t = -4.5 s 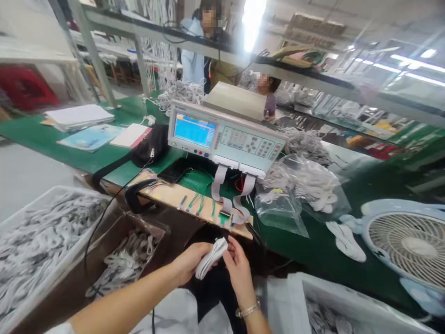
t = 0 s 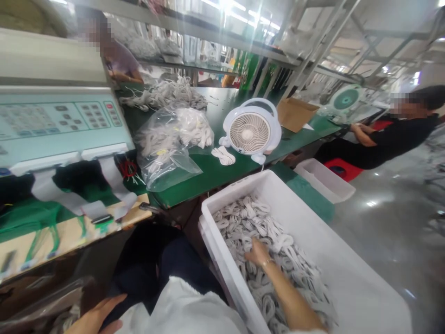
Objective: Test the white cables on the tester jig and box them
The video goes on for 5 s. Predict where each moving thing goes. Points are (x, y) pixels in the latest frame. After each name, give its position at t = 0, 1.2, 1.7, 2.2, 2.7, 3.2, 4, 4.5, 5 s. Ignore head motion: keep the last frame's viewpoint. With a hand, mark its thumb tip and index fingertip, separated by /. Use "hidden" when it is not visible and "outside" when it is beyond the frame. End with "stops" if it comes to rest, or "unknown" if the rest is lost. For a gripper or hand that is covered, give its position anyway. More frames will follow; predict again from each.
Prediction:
coiled white cable: hidden (109, 252) (115, 248) (108, 247) (112, 246) (113, 246) (116, 239) hidden hidden
coiled white cable: hidden (138, 273) (141, 253) (132, 257) (138, 254) (135, 247) (111, 251) (96, 254) (106, 250)
left hand: (119, 317)/(127, 294) (116, 260)/(111, 244) (94, 250)/(114, 235) (78, 252)/(106, 228) (91, 243)/(96, 246) (96, 235)/(100, 243) (86, 225)/(109, 228) (97, 257)/(109, 233) (102, 253)/(113, 261)

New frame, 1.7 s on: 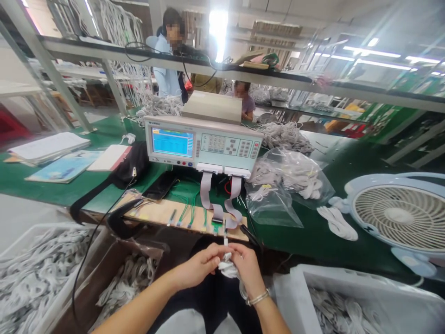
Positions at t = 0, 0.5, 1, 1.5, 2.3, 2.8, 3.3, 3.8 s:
coiled white cable: (227, 265) (227, 262) (222, 260) (223, 260) (224, 254) hidden hidden hidden
coiled white cable: (243, 289) (236, 286) (240, 288) (240, 278) (222, 264) (212, 257) (211, 256) (213, 267)
left hand: (222, 258)/(230, 253) (223, 256)/(232, 245) (212, 246)/(210, 249) (216, 241)/(213, 249) (215, 229)/(221, 240) (218, 263)/(219, 244) (207, 255)/(207, 268) (224, 267)/(221, 252)
right hand: (228, 248)/(224, 247) (226, 246)/(224, 244) (225, 252)/(222, 246) (228, 248)/(224, 242) (223, 237)/(219, 239) unknown

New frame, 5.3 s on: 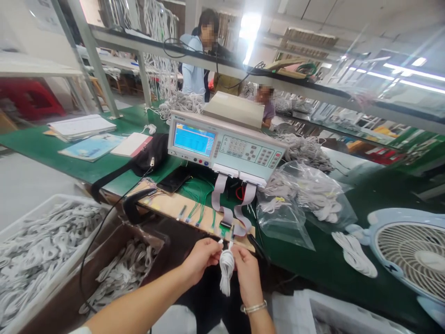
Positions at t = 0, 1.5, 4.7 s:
left hand: (223, 245)/(218, 251) (221, 240)/(228, 250) unknown
right hand: (231, 248)/(227, 246) (228, 247)/(226, 251) outside

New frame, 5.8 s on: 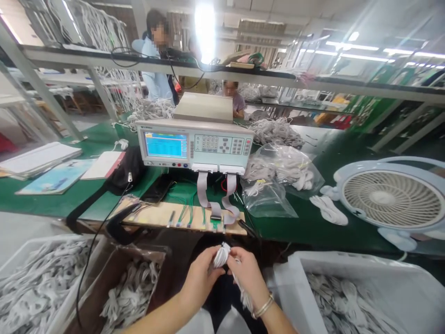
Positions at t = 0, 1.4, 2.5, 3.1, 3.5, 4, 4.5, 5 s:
coiled white cable: (245, 297) (239, 279) (229, 256) (218, 282) (214, 251) (208, 278) (216, 260) (212, 273)
left hand: (221, 270)/(224, 249) (216, 235)/(213, 242) (213, 223)/(221, 233) (205, 290)/(203, 269) (214, 255)/(219, 266) (214, 249)/(225, 278) (223, 268)/(220, 249) (214, 245)/(215, 251)
right hand: (225, 255)/(223, 254) (224, 244)/(223, 244) (219, 232)/(216, 233) (211, 260)/(211, 274) (199, 285)/(195, 286) (224, 259)/(218, 249) (223, 260)/(221, 260) (223, 255)/(219, 250)

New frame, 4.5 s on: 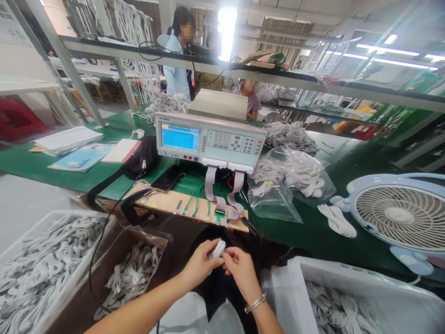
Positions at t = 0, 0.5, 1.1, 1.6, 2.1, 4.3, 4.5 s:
coiled white cable: (218, 250) (213, 262) (227, 255) (224, 253) (220, 250) hidden hidden
left hand: (224, 259)/(222, 242) (217, 237)/(217, 243) (220, 234)/(215, 237) (218, 230)/(213, 235) (218, 226)/(221, 231) unknown
right hand: (224, 251)/(223, 252) (225, 247)/(222, 242) (227, 232)/(225, 232) (229, 233)/(226, 233) (230, 231)/(228, 233) outside outside

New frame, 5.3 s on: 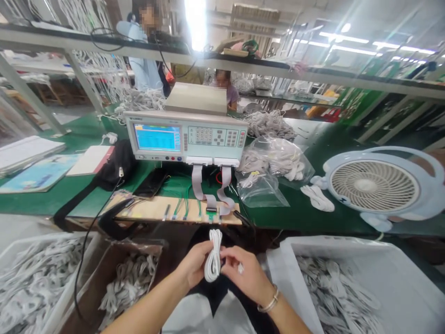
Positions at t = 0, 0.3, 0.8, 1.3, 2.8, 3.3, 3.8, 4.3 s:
coiled white cable: (213, 255) (217, 259) (216, 261) (214, 263) (220, 240) (219, 244) (218, 241) (217, 241)
coiled white cable: (241, 269) (248, 269) (259, 268) (250, 259) (229, 267) (237, 271) (233, 271) (230, 253)
left hand: (217, 242)/(222, 246) (220, 246)/(223, 252) (221, 249)/(222, 257) (220, 251)/(222, 257) (210, 227)/(208, 234) (213, 226)/(210, 234) (210, 223)/(215, 226) (210, 217)/(216, 224)
right hand: (223, 266)/(220, 256) (221, 272)/(217, 268) (221, 272)/(219, 273) (219, 269)/(217, 269) (220, 224)/(217, 228) (224, 233)/(222, 231) (221, 226)/(217, 230) (216, 221)/(210, 227)

